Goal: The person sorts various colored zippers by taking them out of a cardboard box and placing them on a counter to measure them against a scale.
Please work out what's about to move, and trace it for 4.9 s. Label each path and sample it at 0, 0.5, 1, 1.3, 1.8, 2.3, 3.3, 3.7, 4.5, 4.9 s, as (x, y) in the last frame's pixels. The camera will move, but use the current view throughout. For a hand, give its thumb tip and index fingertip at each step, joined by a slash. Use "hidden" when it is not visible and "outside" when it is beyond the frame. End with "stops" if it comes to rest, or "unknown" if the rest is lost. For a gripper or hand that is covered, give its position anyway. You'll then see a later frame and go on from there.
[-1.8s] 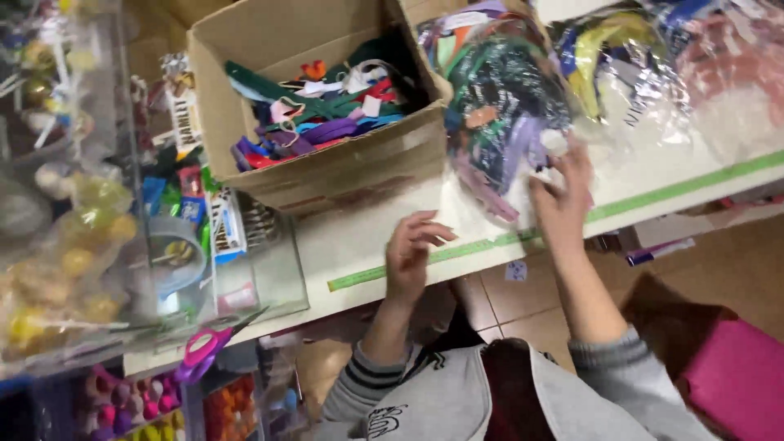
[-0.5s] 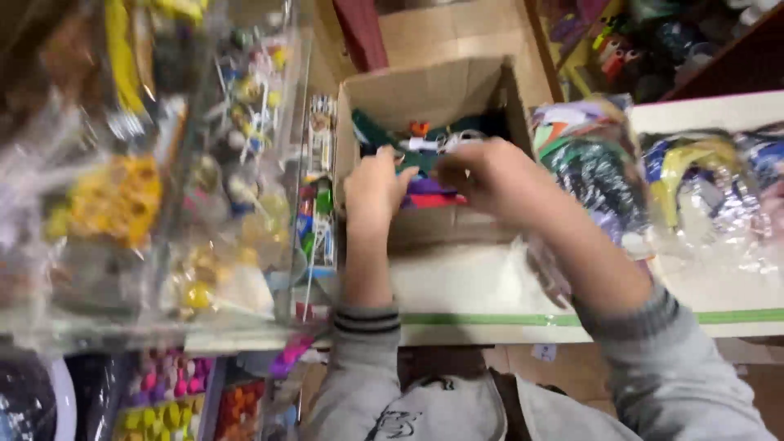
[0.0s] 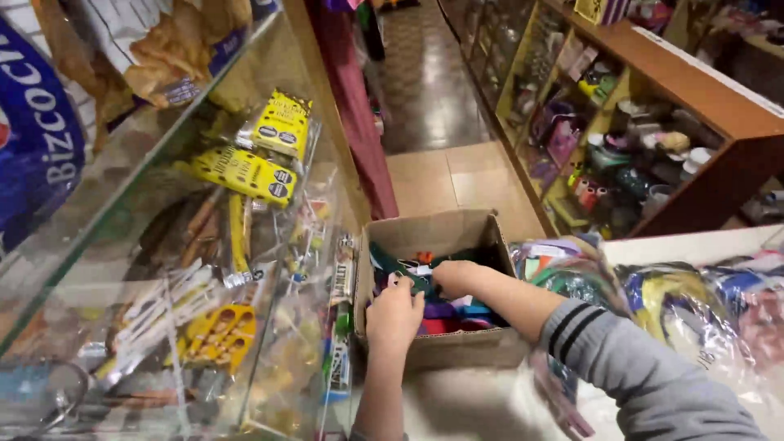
dark green zipper: (399, 269) (406, 279) (411, 262) (456, 267) (481, 367) (492, 399) outside outside outside outside
left hand: (420, 297)/(411, 291) (432, 316)/(416, 309) (428, 304)/(412, 297) (457, 312)/(452, 297) (461, 392)/(457, 374) outside outside outside outside outside
right hand: (441, 298)/(442, 293) (434, 298)/(428, 292) (432, 269)/(432, 258) (472, 272)/(487, 267) (492, 386)/(512, 387) outside outside outside outside outside

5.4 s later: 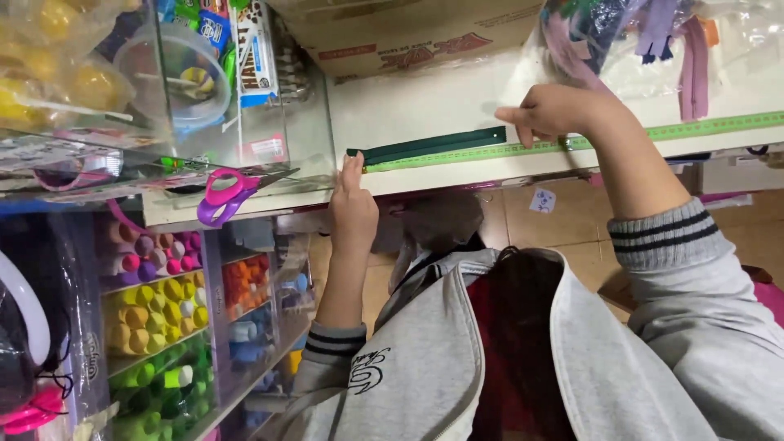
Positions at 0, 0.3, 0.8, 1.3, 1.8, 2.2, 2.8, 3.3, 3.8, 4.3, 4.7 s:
dark green zipper: (428, 146) (429, 145) (488, 114) (687, 58) hidden hidden hidden hidden hidden hidden hidden
dark green zipper: hidden hidden hidden hidden hidden hidden hidden outside (485, 62) (501, 155) (477, 161)
left hand: (356, 191)/(355, 159) (364, 171)/(358, 152) (494, 150)/(487, 141) (530, 160)/(540, 143) (374, 50)/(382, 34) outside outside outside (419, 94)/(410, 95) (510, 174)/(501, 161) (490, 183)/(478, 164)
right hand: (495, 115)/(524, 146) (491, 143)/(497, 129) (499, 144)/(511, 139) (659, 36)/(672, 41) outside/(776, 70) outside outside outside (595, 11)/outside (497, 156)/(520, 141) (486, 152)/(488, 144)

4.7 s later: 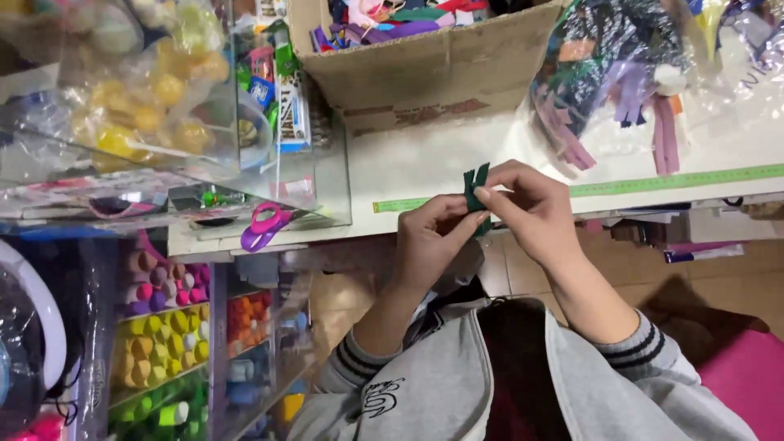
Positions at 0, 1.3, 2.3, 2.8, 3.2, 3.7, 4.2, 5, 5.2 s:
dark green zipper: (477, 198) (409, 195) (437, 193) (463, 159) (631, 195) hidden hidden hidden hidden
green zipper: hidden hidden hidden hidden hidden hidden hidden (414, 26) (422, 7)
left hand: (488, 217)/(478, 201) (373, 219)/(367, 193) (379, 213)/(370, 193) (433, 181)/(428, 170) (601, 233)/(612, 208) (512, 160)/(522, 142) outside (409, 26)/(388, 6) (410, 22)/outside
right hand: (484, 191)/(486, 185) (434, 192)/(436, 178) (497, 185)/(498, 176) (486, 184)/(490, 177) (629, 204)/(639, 202) (616, 75)/(643, 61) outside (446, 22)/(435, 25) (440, 2)/(418, 3)

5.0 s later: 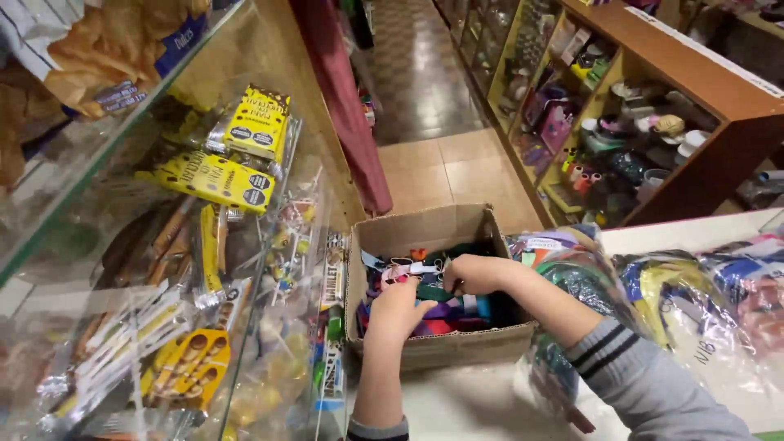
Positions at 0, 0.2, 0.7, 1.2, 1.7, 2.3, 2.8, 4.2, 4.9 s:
green zipper: (432, 293) (440, 295) (434, 269) (447, 263) (464, 378) outside outside (435, 440) outside
left hand: (431, 304)/(416, 287) (432, 303)/(421, 279) (412, 283)/(416, 272) (395, 274)/(398, 248) (401, 378)/(395, 361) outside outside outside outside/(421, 429)
right hand: (455, 292)/(447, 293) (453, 295)/(438, 294) (451, 267)/(442, 253) (493, 273)/(498, 247) (517, 388)/(529, 377) outside outside (509, 429)/(508, 421) (475, 438)/(479, 432)

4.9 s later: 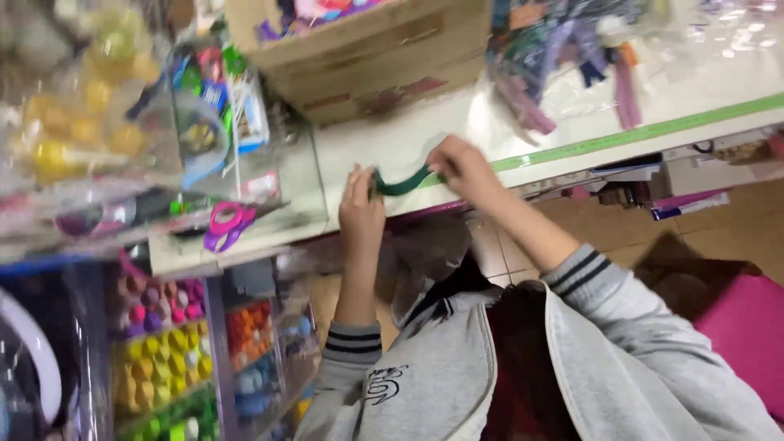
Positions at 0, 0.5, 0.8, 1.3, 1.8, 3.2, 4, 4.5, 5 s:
green zipper: (402, 185) (612, 218) (729, 219) outside outside outside hidden hidden hidden
left hand: (381, 188)/(372, 168) (609, 223)/(632, 200) (714, 236)/(713, 209) outside outside (754, 221)/(767, 211) (510, 253)/(513, 249) outside outside
right hand: (430, 167)/(433, 161) (629, 219)/(637, 217) (732, 239)/(744, 236) outside outside outside (575, 178)/(575, 179) (349, 6)/outside (296, 27)/(280, 13)

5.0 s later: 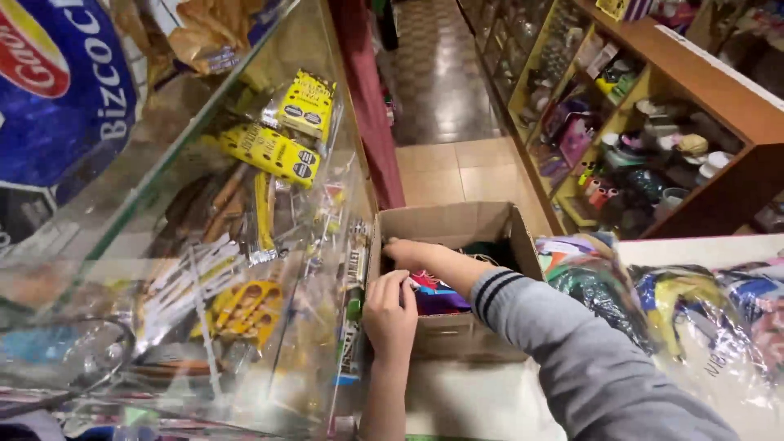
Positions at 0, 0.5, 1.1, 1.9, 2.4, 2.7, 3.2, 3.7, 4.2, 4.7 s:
light blue zipper: (395, 244) (401, 243) (532, 378) (452, 434) outside outside (399, 432) (392, 438) (453, 435) (453, 437)
left hand: (406, 280)/(409, 275) (407, 280)/(400, 269) (497, 410)/(493, 402) (417, 429)/(413, 422) outside outside outside/(375, 432) outside/(377, 428) stops
right hand: (395, 271)/(385, 258) (415, 251)/(401, 247) (559, 342)/(581, 335) outside/(501, 429) outside outside (405, 432)/(408, 420) (399, 430)/(410, 417) (502, 431)/(510, 426) (505, 436)/(518, 431)

